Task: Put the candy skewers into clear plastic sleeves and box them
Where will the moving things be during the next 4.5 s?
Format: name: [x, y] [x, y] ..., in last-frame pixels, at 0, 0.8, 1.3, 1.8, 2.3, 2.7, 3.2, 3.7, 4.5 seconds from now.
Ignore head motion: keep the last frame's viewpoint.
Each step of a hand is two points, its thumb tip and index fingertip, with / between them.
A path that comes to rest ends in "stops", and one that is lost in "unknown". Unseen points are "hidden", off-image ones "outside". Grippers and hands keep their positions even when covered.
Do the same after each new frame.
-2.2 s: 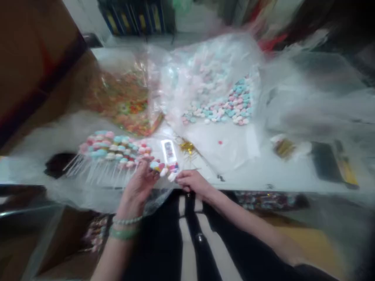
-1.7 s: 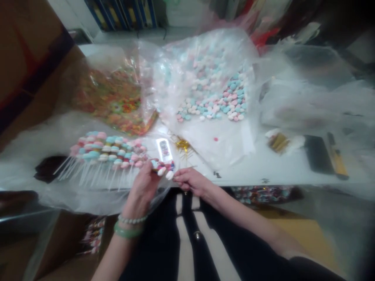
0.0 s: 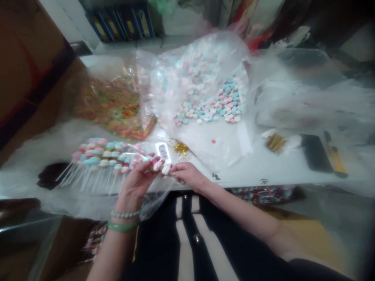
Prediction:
clear printed plastic sleeve: [145, 157] [147, 159] [152, 162] [152, 163] [152, 160] [149, 162] stops
left hand: [151, 160]/[152, 156] [155, 158]/[160, 157] [163, 162]/[167, 163] [160, 161]/[165, 161] [166, 160]/[168, 160] [156, 160]/[162, 160] [160, 163]/[160, 161] [155, 157]/[157, 163] [158, 160]/[157, 160]
right hand: [170, 175]/[170, 176] [165, 172]/[166, 169] [170, 168]/[171, 169] [169, 168]/[170, 171] [167, 167]/[171, 168] [178, 180]/[175, 180] [174, 180]/[175, 182] [172, 180]/[172, 180] [171, 181]/[173, 183]

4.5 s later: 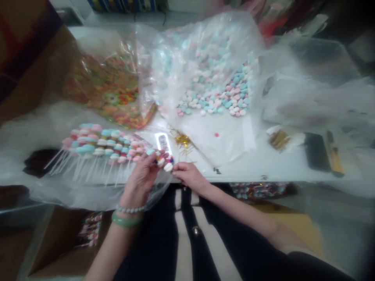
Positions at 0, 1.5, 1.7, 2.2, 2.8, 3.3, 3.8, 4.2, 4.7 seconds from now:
marshmallow candy skewer: [162, 162] [160, 159] [160, 157] [158, 157] [155, 155] [156, 156] [164, 169] [168, 169] [169, 170]
clear printed plastic sleeve: [148, 153] [148, 151] [148, 150] [146, 149] [144, 147] [146, 148] [160, 155] [165, 155] [168, 155]
left hand: [159, 151]/[157, 151] [160, 149]/[158, 148] [158, 147]/[161, 149] [153, 144]/[158, 149] [143, 143]/[146, 144] [152, 145]/[161, 148] [172, 171]/[170, 165] [179, 173]/[177, 166] [178, 172]/[175, 168]
right hand: [172, 174]/[174, 176] [168, 169]/[169, 169] [169, 167]/[169, 168] [166, 167]/[167, 168] [167, 166]/[164, 168] [165, 169]/[164, 174] [169, 168]/[168, 170] [170, 173]/[173, 171] [173, 172]/[174, 175]

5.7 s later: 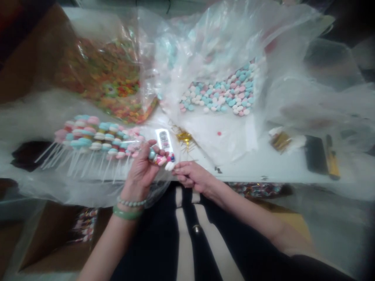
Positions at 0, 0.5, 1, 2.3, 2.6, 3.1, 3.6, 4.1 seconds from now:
clear printed plastic sleeve: [148, 153] [148, 156] [148, 156] [158, 159] [158, 159] [158, 157] [156, 154] [154, 154]
left hand: [150, 139]/[154, 142] [145, 143]/[152, 147] [143, 145]/[151, 148] [158, 154]/[166, 156] [160, 153]/[165, 155] [157, 150]/[164, 153] [162, 153]/[162, 152] [159, 150]/[160, 151]
right hand: [173, 174]/[173, 172] [174, 167]/[174, 168] [173, 169]/[173, 170] [165, 165]/[172, 179] [167, 164]/[171, 177] [166, 163]/[171, 176] [167, 159]/[173, 172] [164, 160]/[170, 172]

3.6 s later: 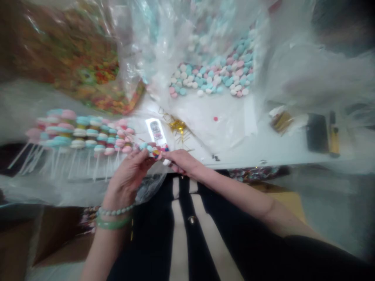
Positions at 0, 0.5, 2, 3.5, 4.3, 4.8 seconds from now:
marshmallow candy skewer: [159, 156] [157, 157] [156, 153] [145, 154] stops
clear printed plastic sleeve: [145, 148] [142, 148] [140, 140] [122, 146] [125, 140] [129, 141]
left hand: [151, 147]/[152, 145] [147, 144]/[149, 144] [154, 142]/[160, 145] [137, 141]/[139, 144] [116, 125]/[125, 132] [125, 130]/[131, 136]
right hand: [159, 152]/[167, 165] [155, 153]/[164, 166] [157, 148]/[160, 161] [159, 167]/[162, 172] [159, 165]/[158, 168] [161, 167]/[164, 171]

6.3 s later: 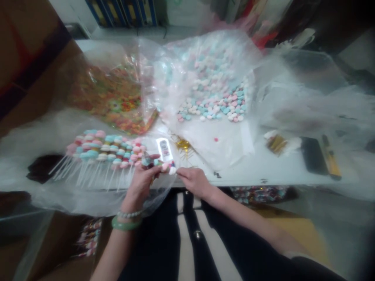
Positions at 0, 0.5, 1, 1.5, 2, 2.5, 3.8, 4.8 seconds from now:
marshmallow candy skewer: [166, 167] [174, 169] [181, 174] [182, 163] [173, 165] [166, 169] [169, 177] [173, 180]
clear printed plastic sleeve: [148, 162] [162, 164] [165, 166] [145, 171] [150, 176] [155, 171] [151, 178] [153, 178]
left hand: [165, 166]/[160, 158] [174, 171]/[171, 168] [171, 174]/[170, 172] [156, 160]/[152, 155] [155, 159]/[151, 158] [168, 169]/[166, 167] [166, 174]/[160, 174] [166, 181]/[160, 180]
right hand: [178, 176]/[174, 177] [188, 175]/[186, 178] [196, 178]/[196, 182] [194, 172]/[192, 175] [184, 173]/[185, 176] [178, 179]/[179, 181] [181, 183]/[179, 186] [187, 184]/[186, 185]

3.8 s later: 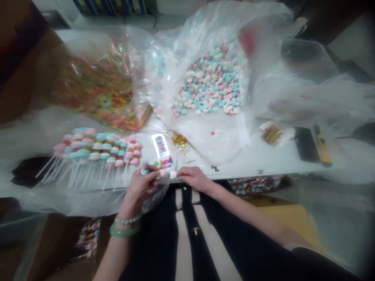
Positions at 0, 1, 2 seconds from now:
clear printed plastic sleeve: [148, 175] [149, 175] [150, 189]

